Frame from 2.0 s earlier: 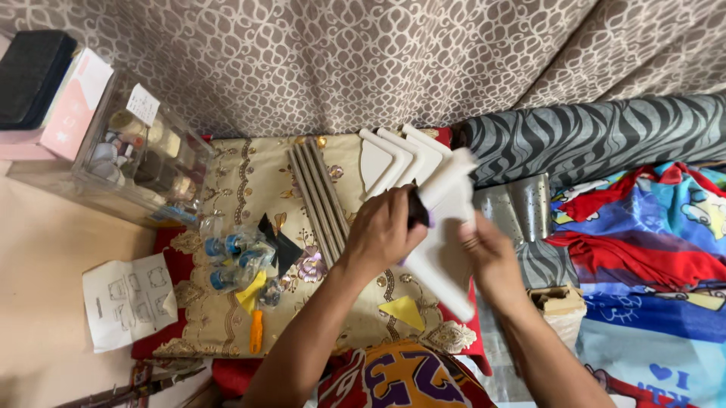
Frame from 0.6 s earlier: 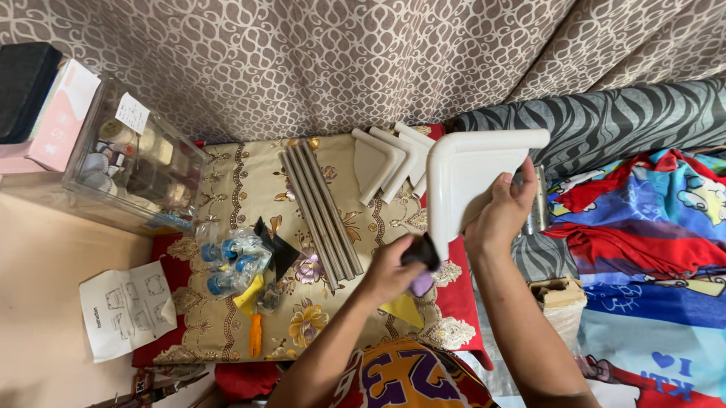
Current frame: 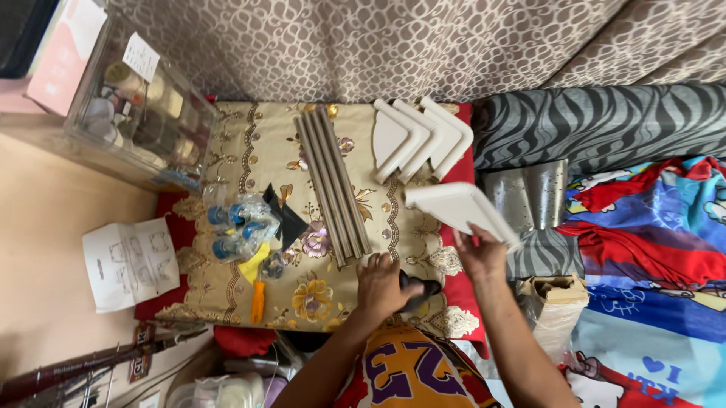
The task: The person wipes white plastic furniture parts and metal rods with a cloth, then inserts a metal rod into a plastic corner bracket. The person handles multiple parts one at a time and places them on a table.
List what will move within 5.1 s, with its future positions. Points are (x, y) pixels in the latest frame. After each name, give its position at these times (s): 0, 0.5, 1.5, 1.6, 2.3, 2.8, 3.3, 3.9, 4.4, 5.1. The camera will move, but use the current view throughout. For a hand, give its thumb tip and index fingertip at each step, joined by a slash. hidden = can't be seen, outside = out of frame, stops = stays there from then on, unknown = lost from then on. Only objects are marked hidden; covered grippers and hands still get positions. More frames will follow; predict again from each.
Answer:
white plastic corner bracket: (465, 210) (373, 200) (349, 119) (350, 121) (368, 126) stops
dark gray and purple cloth: (416, 290) (401, 284) (401, 284) (401, 284) (401, 284) (404, 282) (398, 286) (419, 235) (418, 248) (354, 154)
silver metal rod: (345, 181) (345, 181) (345, 181) (345, 181) (345, 181) (352, 166) (429, 147) (446, 159) (447, 92) (406, 152)
left hand: (422, 286)/(399, 254) (355, 199)/(362, 207) (346, 215)/(332, 205) (341, 220)/(329, 213) (321, 246)/(311, 240) (375, 292)/(369, 271) (380, 259)/(387, 265) (407, 230)/(401, 225) (424, 244)/(414, 231) (314, 142)/(324, 106)
right hand: (472, 227)/(477, 212) (413, 230)/(401, 225) (348, 160)/(359, 178) (349, 158)/(365, 173) (347, 191)/(369, 195) (368, 195)/(363, 199) (458, 217)/(433, 219) (478, 227)/(456, 228) (437, 219)/(448, 209) (424, 252)/(422, 245)

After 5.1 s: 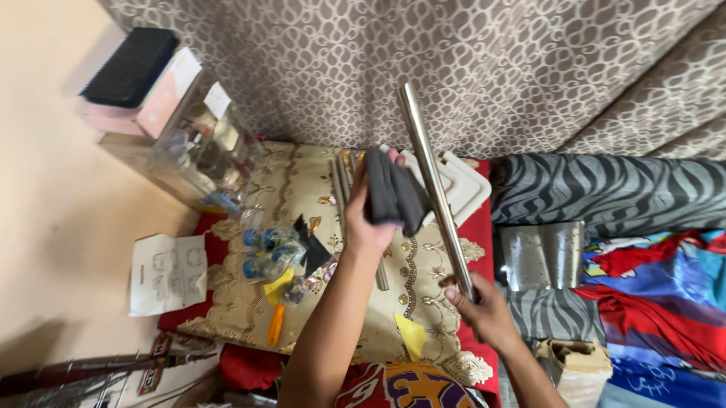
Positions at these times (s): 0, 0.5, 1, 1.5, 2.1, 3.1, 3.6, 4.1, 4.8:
dark gray and purple cloth: (394, 193) (385, 177) (374, 188) (400, 207) (413, 269) (396, 299) (425, 348) (368, 302) (338, 323)
silver metal rod: (438, 198) (415, 251) (414, 258) (412, 224) (518, 190) (563, 235) (578, 231) (491, 254) (418, 274)
left hand: (364, 177)/(374, 150) (359, 149)/(372, 138) (340, 147)/(341, 160) (394, 166)/(389, 175) (481, 257)/(478, 258) (454, 287)/(448, 291) (466, 340)/(456, 338) (374, 301)/(368, 307) (338, 306)/(338, 311)
right hand: (447, 293)/(446, 287) (442, 320)/(442, 325) (478, 328)/(475, 347) (453, 297)/(468, 295) (529, 250)/(531, 232) (627, 178)/(636, 219) (669, 175)/(655, 219) (495, 230)/(498, 226) (405, 257)/(420, 244)

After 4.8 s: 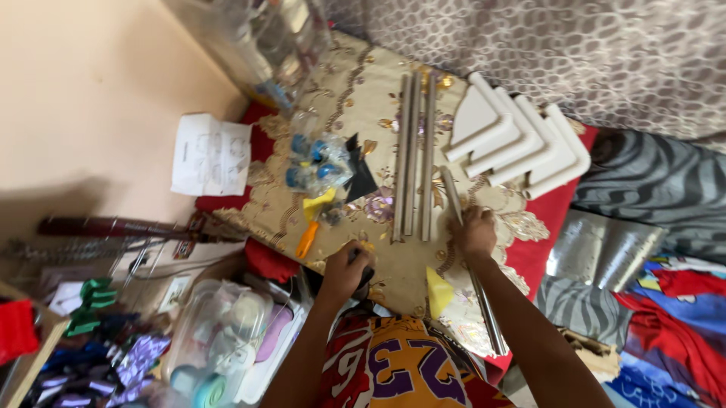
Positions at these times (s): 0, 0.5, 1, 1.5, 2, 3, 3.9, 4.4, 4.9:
dark gray and purple cloth: (363, 270) (364, 264) (367, 195) (367, 149) (359, 156) (351, 159) (462, 233) (517, 308) (412, 258)
silver metal rod: (429, 156) (436, 152) (442, 141) (412, 212) (431, 246) (406, 230) (625, 201) outside (691, 247)
left hand: (368, 253)/(365, 256) (351, 243)/(354, 247) (349, 211)/(362, 180) (351, 141)/(351, 123) (317, 137)/(349, 121) (339, 114)/(334, 130) (501, 257)/(495, 257) (525, 320)/(499, 317) (423, 264)/(419, 265)
right hand: (450, 219)/(471, 211) (426, 208)/(436, 209) (459, 248)/(467, 241) (464, 292)/(471, 280) (504, 315)/(500, 325) (467, 312)/(462, 297) (549, 284)/(549, 248) outside (698, 232)/(651, 244)

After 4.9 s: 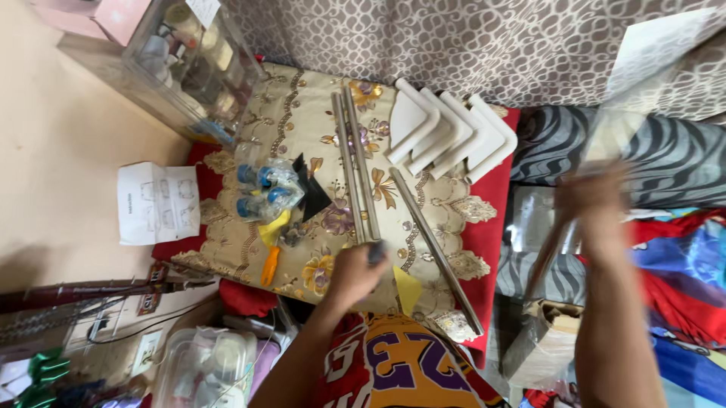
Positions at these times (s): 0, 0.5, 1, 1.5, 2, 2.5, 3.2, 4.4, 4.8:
dark gray and purple cloth: (377, 253) (334, 263) (322, 266) (306, 264) (311, 192) (319, 144) (440, 229) (357, 282) (312, 294)
silver metal rod: (594, 176) (435, 228) (432, 236) (427, 240) stops
silver metal rod: (362, 163) (362, 163) (362, 163) (357, 154) (358, 152) (382, 228) (379, 132) (443, 211) (388, 226)
left hand: (388, 256)/(385, 258) (329, 251)/(320, 262) (318, 252)/(314, 264) (287, 260)/(294, 245) (307, 200)/(308, 185) (283, 138)/(299, 143) (439, 206)/(434, 226) (362, 273)/(367, 276) (308, 284)/(310, 269)
right hand: (606, 164)/(575, 185) (432, 221)/(441, 209) (428, 217)/(437, 207) (368, 219)/(379, 210) (424, 245)/(420, 237) (470, 303)/(456, 302) (417, 265)/(421, 256) (440, 204)/(441, 198) (391, 223)/(403, 214)

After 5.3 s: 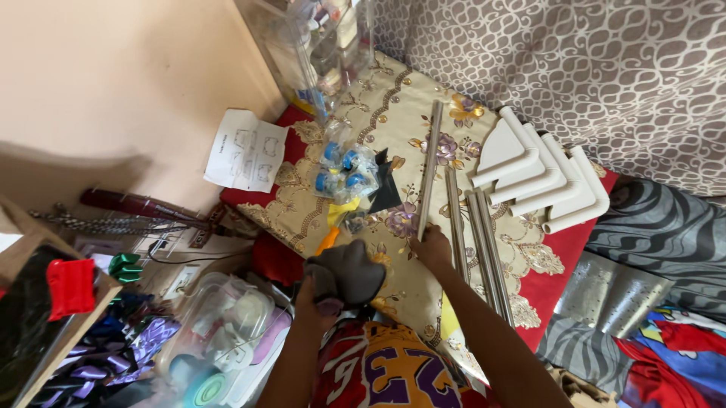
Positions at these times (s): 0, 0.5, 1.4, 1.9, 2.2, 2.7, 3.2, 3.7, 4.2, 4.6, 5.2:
dark gray and purple cloth: (346, 275) (382, 185) (455, 182) (497, 241) (517, 307) (525, 318) (471, 347) (337, 201) (299, 199) (298, 206) (298, 206)
silver metal rod: (429, 173) (464, 211) (535, 323) (535, 258) outside outside (721, 395) (642, 335) (526, 223) (493, 178) (461, 150)
left hand: (308, 273)/(325, 264) (370, 205)/(378, 186) (458, 141)/(459, 147) (509, 223)/(504, 222) (544, 295)/(527, 299) (516, 312)/(511, 313) (504, 368)/(495, 359) (350, 200)/(334, 195) (306, 198)/(274, 184) (363, 209)/(358, 198) (418, 250)/(413, 244)
right hand: (408, 235)/(426, 229) (471, 292)/(476, 295) (491, 360)/(492, 361) (495, 330)/(502, 329) (489, 337)/(494, 319) (669, 308)/(651, 348) outside (711, 343)/(689, 362) (521, 261)/(525, 255) (489, 232)/(495, 232) (469, 203)/(476, 208)

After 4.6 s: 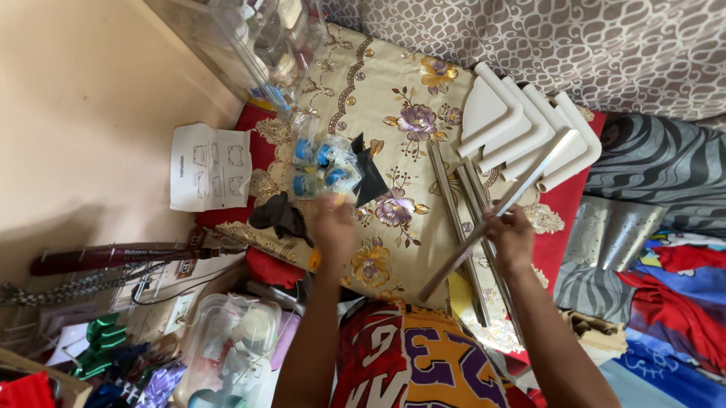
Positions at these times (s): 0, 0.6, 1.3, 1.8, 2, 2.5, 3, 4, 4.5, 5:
white plastic corner bracket: (488, 108) (488, 108) (493, 106) (489, 108) (499, 101) (667, 220) (716, 327) outside (701, 362) (696, 328)
silver metal rod: (496, 214) (427, 186) (408, 208) (398, 200) (392, 196) (437, 220) (475, 232) (484, 252) (476, 249) (472, 201)
left hand: (351, 211)/(343, 202) (416, 239)/(410, 233) (394, 255)/(387, 254) (385, 254)/(376, 248) (377, 256)/(373, 247) (412, 248)/(403, 227) (450, 245)/(451, 225) (466, 265)/(463, 238) (490, 265)/(474, 248) (488, 224)/(506, 190)
right hand: (487, 209)/(492, 207) (460, 180)/(468, 181) (497, 113)/(526, 121) (498, 111)/(517, 118) (514, 94)/(521, 102) (623, 210)/(589, 207) outside/(720, 269) outside (725, 347)/(723, 302) (720, 329)/(716, 285)

